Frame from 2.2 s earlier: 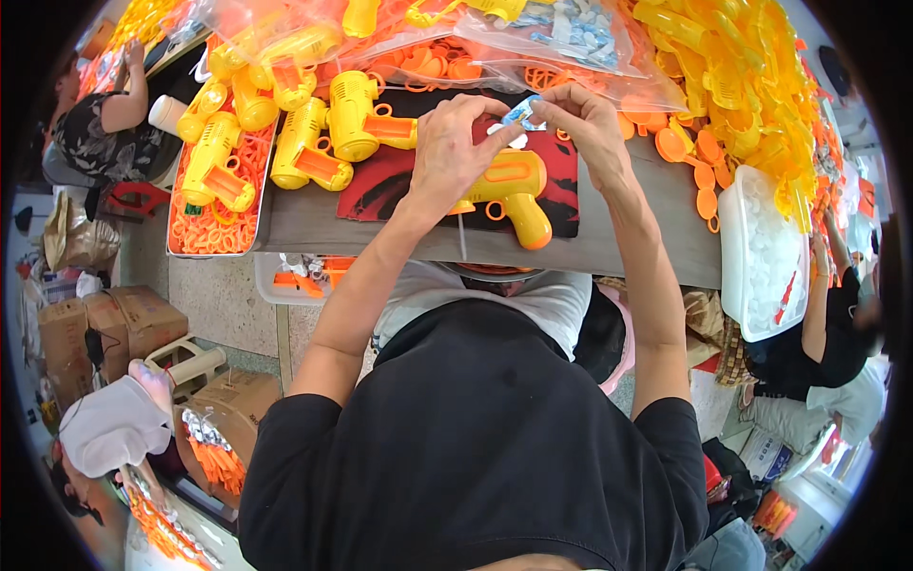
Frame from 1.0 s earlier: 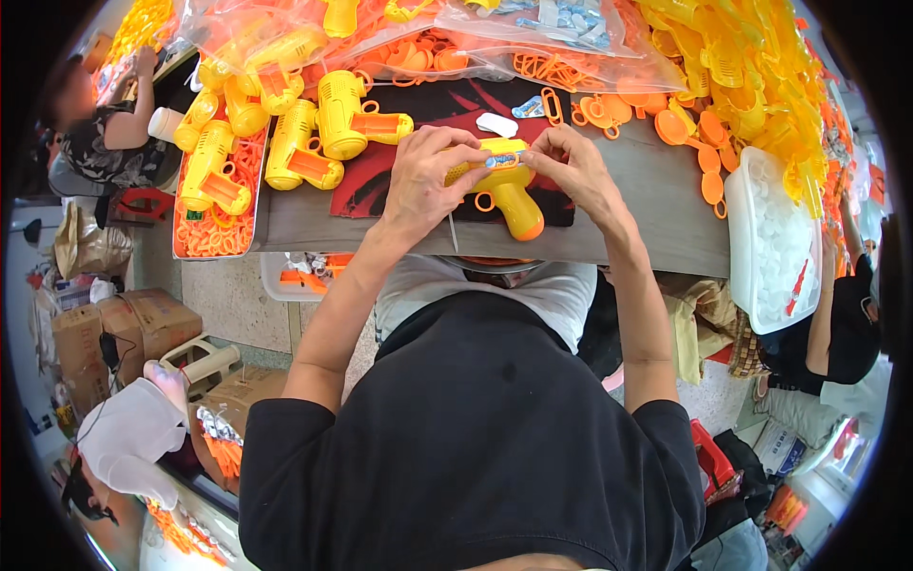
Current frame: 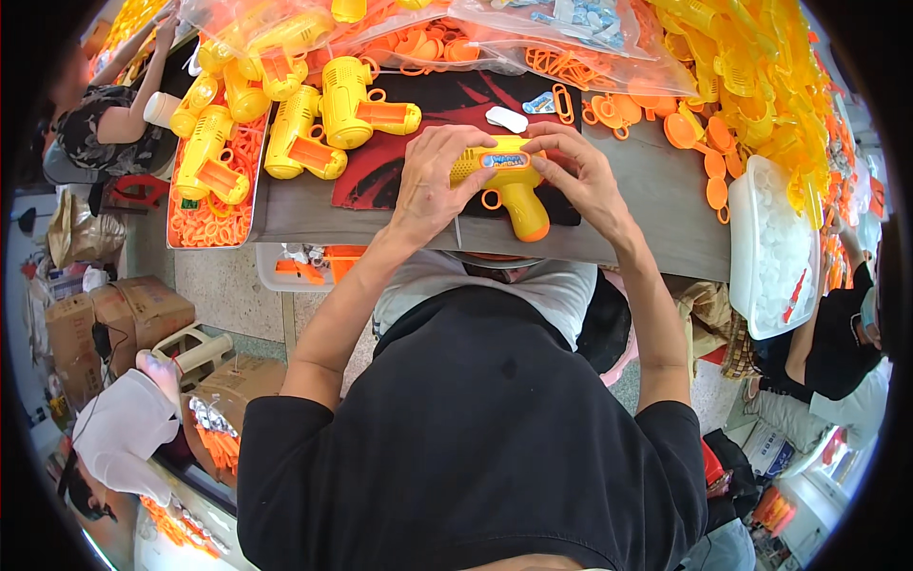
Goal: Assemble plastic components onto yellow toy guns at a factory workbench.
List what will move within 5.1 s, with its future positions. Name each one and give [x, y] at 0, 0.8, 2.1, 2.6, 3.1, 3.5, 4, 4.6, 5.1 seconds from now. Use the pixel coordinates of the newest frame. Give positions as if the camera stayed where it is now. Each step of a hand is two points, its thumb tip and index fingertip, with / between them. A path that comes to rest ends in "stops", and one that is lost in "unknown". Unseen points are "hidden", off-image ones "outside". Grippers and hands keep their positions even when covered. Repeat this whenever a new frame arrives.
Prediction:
yellow toy gun: [504, 170] [504, 169] [502, 170] [505, 168] [505, 167] [503, 165] [566, 283] [697, 316] hidden
blue printed sticker: [505, 161] [510, 160] [500, 158] [508, 159] [501, 158] [497, 155] [560, 302] hidden hidden
left hand: [491, 172]/[489, 147] [488, 177]/[498, 164] [490, 174]/[492, 153] [487, 180]/[501, 161] [482, 182]/[500, 165] [483, 179]/[501, 165] [545, 308]/[583, 243] [517, 235]/[538, 206] [359, 86]/[312, 88]
right hand: [536, 162]/[527, 146] [538, 160]/[530, 150] [530, 182]/[514, 159] [529, 154]/[522, 136] [515, 159]/[512, 137] [516, 159]/[513, 139] [560, 315]/[595, 259] [706, 326]/[710, 319] [647, 323]/[656, 317]

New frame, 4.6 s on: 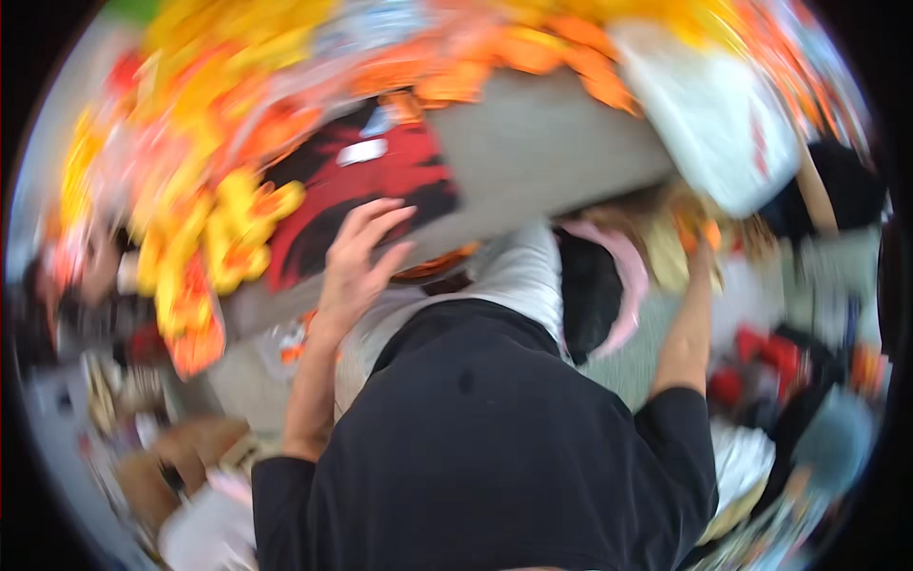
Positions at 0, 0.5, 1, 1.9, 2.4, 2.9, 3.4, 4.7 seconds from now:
yellow toy gun with open battery slot: [250, 204] [250, 204] [251, 202] [255, 261] [264, 271] [254, 302] [270, 308] [278, 301]
left hand: [411, 244]/[415, 209] [255, 182]/[227, 200] [254, 200]/[227, 194] [261, 257]/[236, 239] [271, 264]/[242, 239] [261, 294]/[229, 276] [276, 303]/[242, 284] [286, 294]/[251, 272]
right hand: [708, 233]/[709, 225] [645, 260]/[652, 249] [564, 116]/[562, 97] [420, 295]/[406, 295] [462, 249]/[454, 234] [467, 257]/[462, 236] [425, 253]/[419, 229] [509, 286]/[496, 274]

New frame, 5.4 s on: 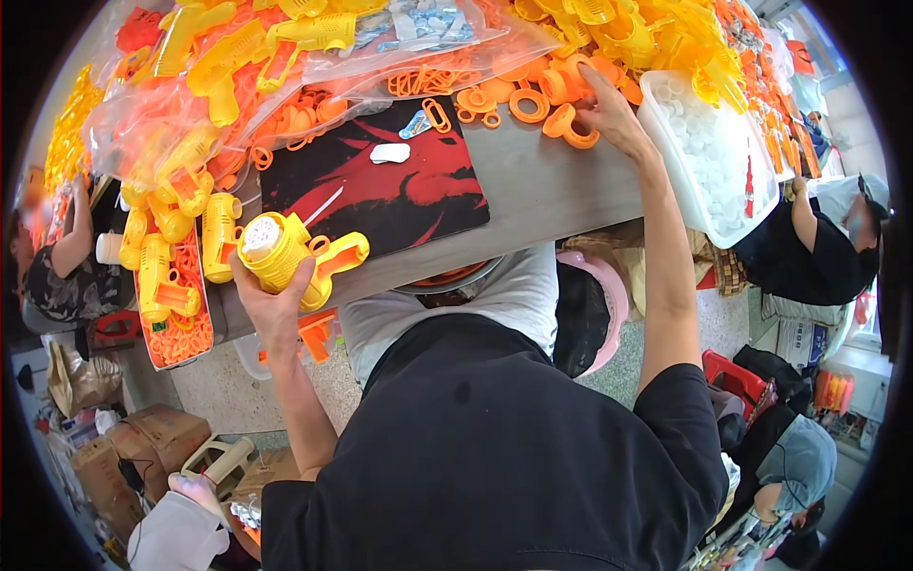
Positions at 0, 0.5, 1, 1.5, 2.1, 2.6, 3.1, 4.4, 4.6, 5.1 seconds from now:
yellow toy gun with open battery slot: [290, 258] [302, 237] [297, 225] [319, 198] [395, 168] [399, 156] [402, 167] [337, 245] [331, 250] [347, 177]
large orange ring: [559, 86] [559, 86] [523, 89] [415, 199] [351, 157] [399, 135] [400, 151] [300, 184] [297, 182] [285, 138]
left hand: [310, 258]/[261, 237] [330, 244]/[277, 217] [332, 237]/[275, 205] [350, 213]/[304, 162] [415, 206]/[384, 136] [420, 191]/[396, 124] [424, 198]/[410, 113] [277, 232]/[328, 195] [273, 232]/[331, 187] [296, 160]/[332, 141]
right hand: [575, 111]/[576, 69] [591, 98]/[594, 86] [541, 99]/[540, 94] [417, 179]/[417, 155] [429, 156]/[407, 106] [434, 145]/[408, 104] [441, 165]/[420, 99] [604, 109]/[600, 100] [604, 107]/[594, 98] [600, 77]/[590, 63]

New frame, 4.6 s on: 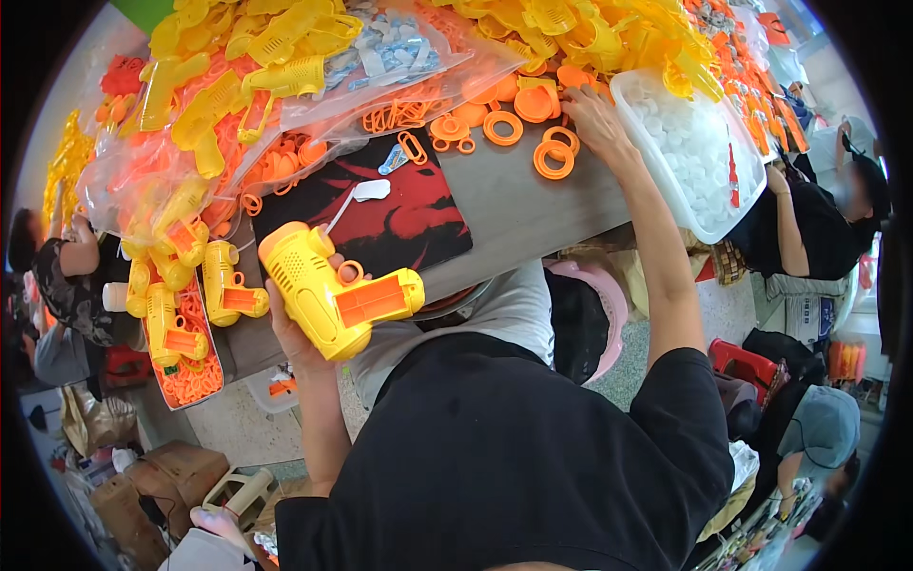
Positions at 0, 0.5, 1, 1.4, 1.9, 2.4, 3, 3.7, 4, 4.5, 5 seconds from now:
yellow toy gun with open battery slot: [322, 293] [330, 222] [305, 221] [303, 231] [356, 261] [338, 260] [384, 235] [405, 258] [404, 254] [402, 281] [448, 248]
large orange ring: [281, 237] [278, 190] [274, 205] [259, 217] hidden hidden hidden hidden hidden hidden hidden
round orange cap: hidden [560, 83] [345, 253] [323, 238] [322, 248] [322, 258] [397, 217] [436, 258] [431, 247] [427, 271] [455, 222]
left hand: [266, 282]/[315, 233] [279, 213]/[312, 188] [306, 222]/[287, 201] [321, 230]/[280, 210] [346, 274]/[332, 225] [365, 283]/[316, 234] [419, 254]/[371, 203] [427, 282]/[427, 227] [423, 278]/[421, 221] [428, 303]/[418, 244] [462, 276]/[435, 205]
right hand: [575, 115]/[565, 107] [565, 87]/[554, 74] [352, 250]/[348, 231] [335, 256]/[325, 206] [382, 275]/[371, 220] [585, 140]/[584, 135] [405, 188]/[403, 187] [371, 189]/[383, 228] [383, 186]/[382, 222] [430, 262]/[408, 238] [604, 218]/[604, 203]

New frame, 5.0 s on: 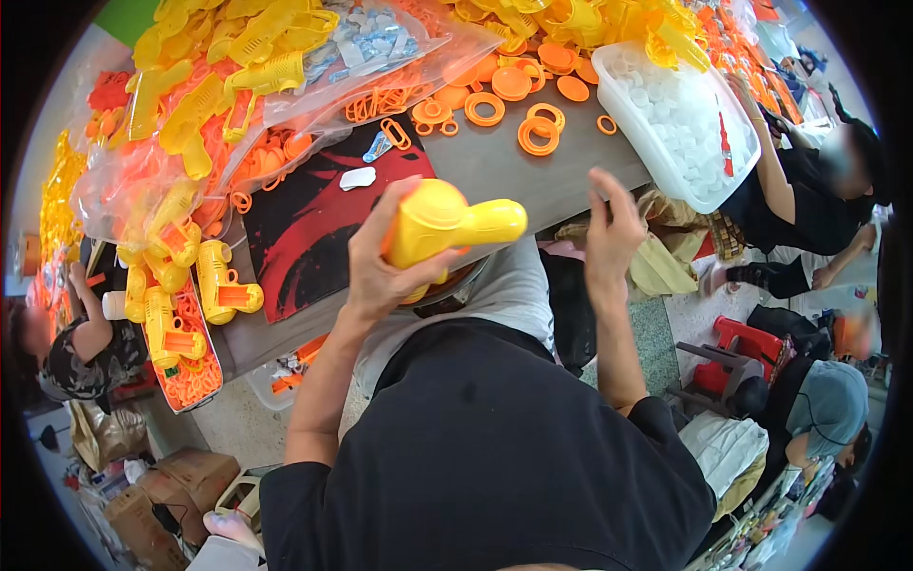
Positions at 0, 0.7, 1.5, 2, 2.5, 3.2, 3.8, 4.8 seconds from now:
yellow toy gun with open battery slot: [434, 228] [329, 286] [263, 302] [262, 335] [271, 284] [287, 266] [340, 251] [286, 363]
large orange ring: hidden hidden [305, 344] [308, 371] [315, 330] [320, 324] hidden [238, 345]
round orange cap: [439, 201] [311, 263] [236, 288] [231, 325] [244, 269] [261, 241] [323, 225] hidden
small orange end cap: hidden hidden hidden [278, 192] [293, 189] [324, 197] hidden [345, 323]
left hand: [450, 256]/[419, 186] [347, 293]/[288, 255] [272, 302]/[221, 289] [268, 329]/[217, 327] [278, 279]/[231, 271] [297, 263]/[247, 239] [365, 261]/[302, 215] [272, 370]/[266, 345]
right hand: [595, 193]/[594, 177] [345, 156]/[340, 149] [265, 181]/[260, 178] [287, 197]/[273, 183] [297, 196]/[291, 174] [323, 195]/[316, 192] [346, 159]/[337, 206] [251, 193]/[255, 186]

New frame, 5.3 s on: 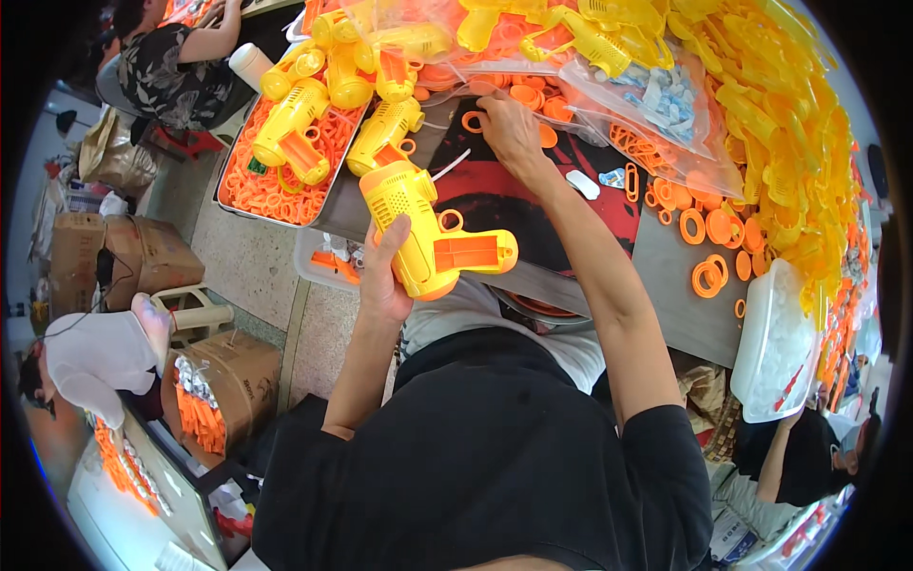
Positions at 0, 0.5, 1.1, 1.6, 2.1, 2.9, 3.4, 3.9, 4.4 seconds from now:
yellow toy gun with open battery slot: [418, 233] [408, 234] [507, 204] [566, 213] [571, 212] [564, 234] [574, 228] [570, 230] [563, 235]
large orange ring: [385, 173] [372, 175] [520, 151] [573, 165] [578, 181] [613, 239] [625, 238] [621, 238] hidden
small orange end cap: [509, 251] [499, 244] [549, 265] [593, 288] [562, 304] [514, 290] [526, 288] [523, 289] [539, 293]
small orange ring: hidden [481, 124] [571, 190] [587, 206] [587, 229] [587, 261] [599, 259] [594, 260] hidden
orange oval frame: [632, 181] [632, 181] [632, 181] [632, 181] [632, 181] [618, 179] [652, 198] [652, 213] [574, 232]
left hand: [403, 219]/[407, 195] [402, 215]/[394, 186] [524, 209]/[510, 154] [579, 213]/[567, 148] [598, 223]/[568, 150] [548, 248]/[560, 195] [558, 244]/[565, 198] [571, 242]/[574, 196] [556, 221]/[558, 196]
right hand: [478, 113]/[480, 106] [479, 130]/[481, 120] [576, 204]/[585, 179] [602, 204]/[599, 205] [597, 221]/[580, 191] [623, 182]/[630, 181] [655, 204]/[663, 201] [642, 222]/[652, 221] [579, 225]/[583, 221]

